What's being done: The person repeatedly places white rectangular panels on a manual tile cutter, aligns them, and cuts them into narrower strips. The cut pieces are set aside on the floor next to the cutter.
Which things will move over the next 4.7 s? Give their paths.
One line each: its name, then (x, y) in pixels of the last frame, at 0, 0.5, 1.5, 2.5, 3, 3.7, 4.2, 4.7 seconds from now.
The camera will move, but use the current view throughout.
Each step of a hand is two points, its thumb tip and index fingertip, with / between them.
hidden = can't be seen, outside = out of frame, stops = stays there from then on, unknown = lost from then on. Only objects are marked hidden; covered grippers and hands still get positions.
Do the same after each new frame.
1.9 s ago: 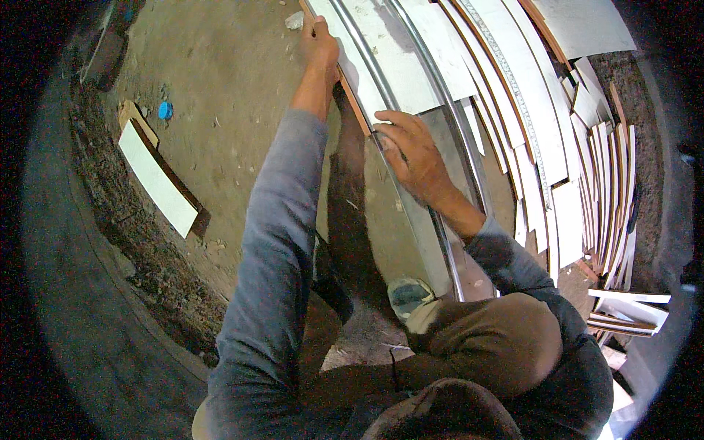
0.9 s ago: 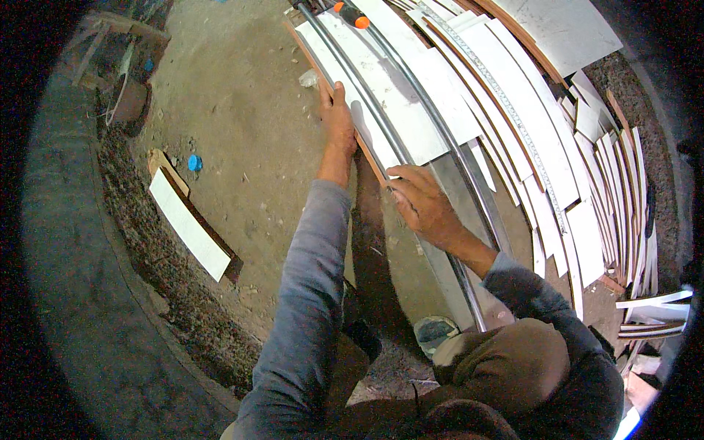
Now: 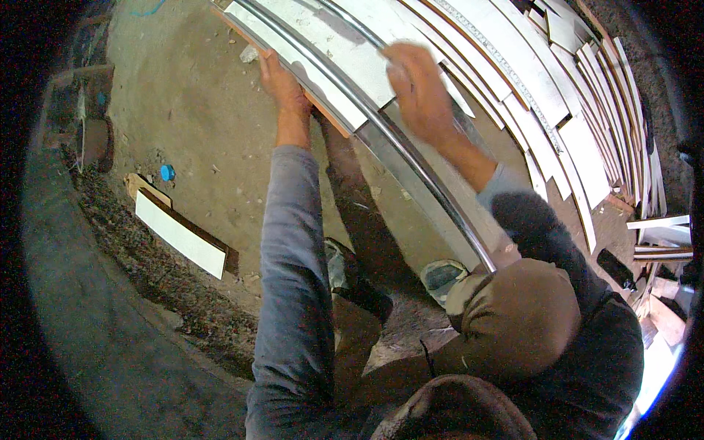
narrow white tile strip: (299, 64) (299, 66) (295, 60) (295, 58) (296, 56) (255, 123) (261, 120) (248, 124)
wide white tile panel: (347, 44) (352, 45) (341, 38) (341, 34) (345, 33) (330, 28) stops
tile cutter's sliding orange and black handle: outside outside outside outside outside outside outside (322, 2)
left hand: (272, 52)/(272, 42) (271, 52)/(272, 43) (272, 52)/(272, 43) (272, 52)/(267, 43) (278, 52)/(271, 45) (239, 130)/(237, 128) (252, 138)/(245, 130) (253, 90)/(234, 91)
right hand: (390, 71)/(384, 54) (391, 27)/(396, 22) (427, 81)/(393, 51) (424, 82)/(393, 51) (427, 85)/(416, 57) outside outside outside/(337, 18)

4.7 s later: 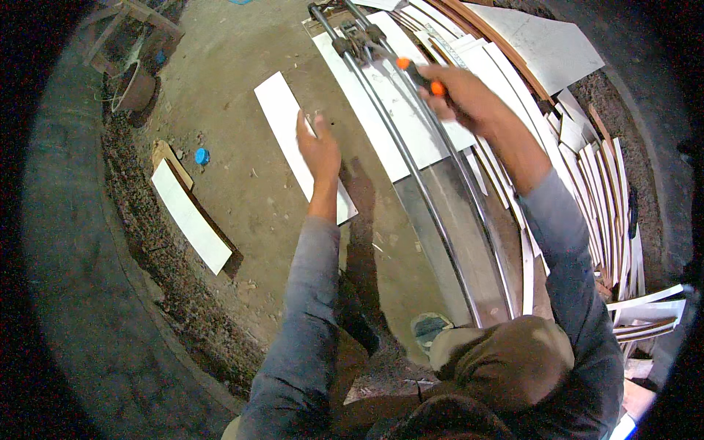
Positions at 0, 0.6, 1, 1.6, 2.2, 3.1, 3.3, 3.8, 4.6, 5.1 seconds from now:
tile cutter's sliding orange and black handle: (420, 76) (495, 240) (490, 261) (489, 262) (487, 270) (379, 57) (374, 43) (370, 20) outside (371, 24)
left hand: (322, 118)/(302, 112) (404, 78)/(387, 83) (428, 102)/(414, 107) (425, 109)/(419, 109) (391, 165)/(369, 153) stops
right hand: (421, 67)/(424, 91) (500, 249)/(484, 233) (484, 262)/(483, 260) (484, 264)/(485, 261) (477, 264)/(480, 259) (366, 50)/(376, 61) (363, 38)/(367, 52) (360, 12)/(362, 22) outside (362, 17)/(362, 25)

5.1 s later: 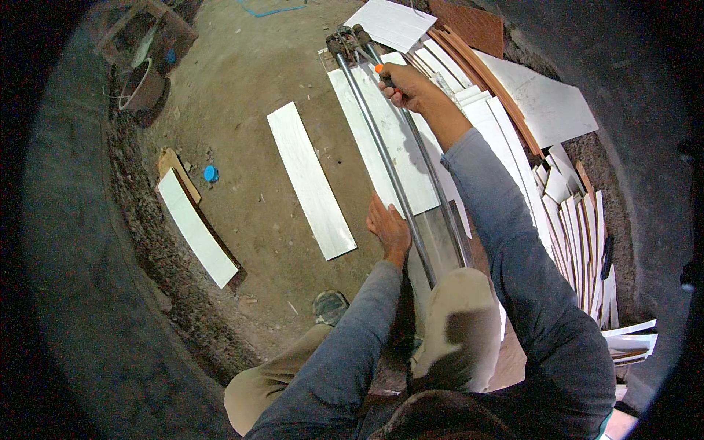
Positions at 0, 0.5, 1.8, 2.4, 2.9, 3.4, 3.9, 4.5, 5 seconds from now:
narrow white tile strip: hidden hidden hidden hidden hidden (370, 146) (361, 150) (252, 203) (190, 228)
tile cutter's sliding orange and black handle: (388, 79) (388, 75) (394, 102) (393, 104) (390, 92) stops
left hand: (392, 205)/(373, 193) (391, 206)/(373, 193) (391, 206)/(373, 193) (391, 205)/(373, 193) (391, 204)/(373, 192) (406, 216)/(375, 195) (363, 190)/(347, 186) (235, 231)/(240, 243) (191, 250)/(202, 260)
right hand: (381, 69)/(380, 76) (379, 64)/(382, 77) (380, 95)/(386, 110) (380, 95)/(388, 112) (376, 83)/(383, 103) (423, 208)/(429, 192) (415, 261)/(423, 237) (419, 256)/(425, 235) (429, 255)/(436, 234)

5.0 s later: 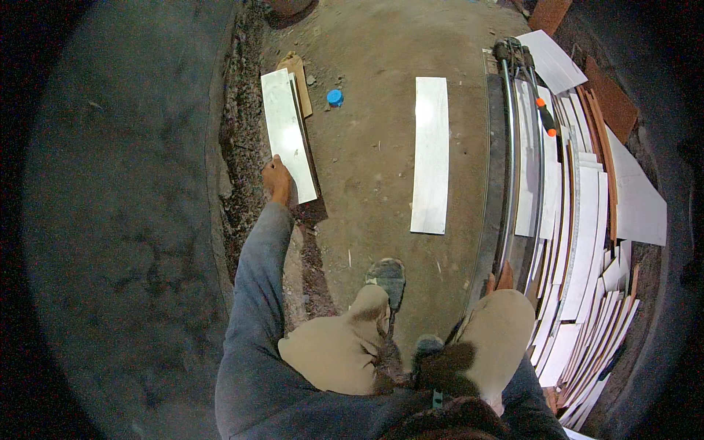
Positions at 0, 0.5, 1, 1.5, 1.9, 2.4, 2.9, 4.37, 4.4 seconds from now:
wide white tile panel: (535, 154) (535, 154) (535, 154) (535, 154) (535, 154) (535, 154) (535, 154) (537, 168) (538, 166)
narrow white tile strip: (287, 134) (289, 137) (291, 136) (289, 133) (289, 133) (290, 131) (290, 129) (304, 143) (304, 143)
left hand: (276, 154)/(281, 170) (278, 157)/(276, 165) (298, 158)/(274, 158) (313, 159)/(279, 151) (310, 152)/(277, 146) (309, 153)/(281, 145) (310, 152)/(281, 144) (363, 161)/(350, 143) (363, 163)/(351, 145)
right hand: (492, 275)/(507, 260) (494, 276)/(508, 262) (494, 275)/(502, 261) (495, 277)/(504, 262) (494, 278)/(502, 263) (493, 280)/(504, 263) (494, 277)/(498, 268) (542, 232)/(539, 238) (543, 231)/(540, 237)

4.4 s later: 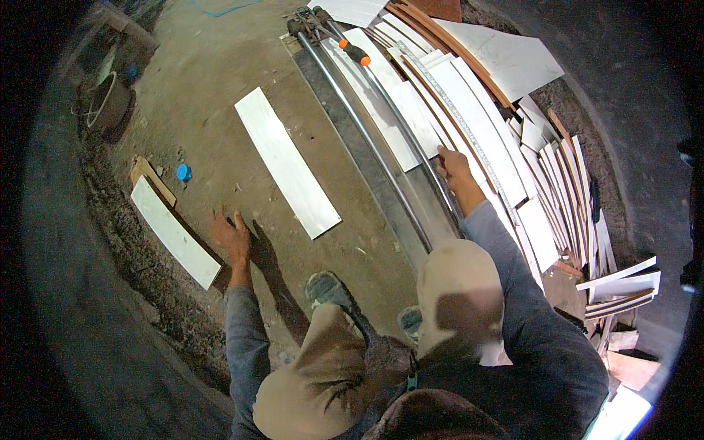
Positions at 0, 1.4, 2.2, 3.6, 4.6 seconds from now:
wide white tile panel: (391, 99) (437, 103) (550, 141) (274, 100) (396, 71)
left hand: (237, 212)/(218, 204) (346, 216)/(349, 195) (521, 118)/(512, 101) (278, 82)/(308, 75) (298, 41)/(332, 29)
right hand: (436, 148)/(438, 155) (498, 143)/(500, 137) (617, 207)/(646, 206) (544, 196)/(486, 115) (592, 175)/(539, 138)

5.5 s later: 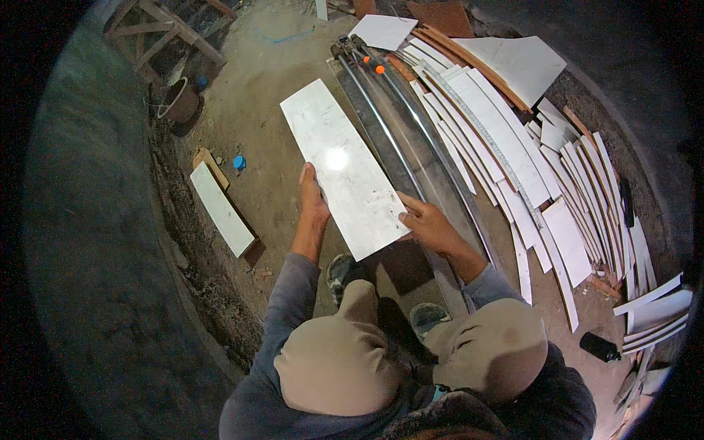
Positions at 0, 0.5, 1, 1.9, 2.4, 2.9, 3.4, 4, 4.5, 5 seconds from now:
wide white tile panel: (343, 165) (348, 159) (367, 151) (391, 128) (390, 124) (390, 123) (388, 124) (385, 120) (384, 120) (391, 125)
left hand: (310, 162)/(323, 155) (322, 156)/(322, 147) (338, 142)/(337, 134) (365, 121)/(362, 119) (375, 134)/(364, 126) (409, 189)/(381, 160) (410, 190)/(379, 160) (412, 190)/(375, 153) (412, 187)/(375, 151) (405, 187)/(383, 163)
right hand: (401, 213)/(395, 193) (411, 220)/(410, 200) (433, 202)/(436, 195) (437, 177)/(433, 176) (442, 159)/(434, 162) (445, 144)/(447, 158) (437, 147)/(438, 162) (415, 131)/(421, 135) (418, 131)/(424, 133) (425, 139)/(431, 136)

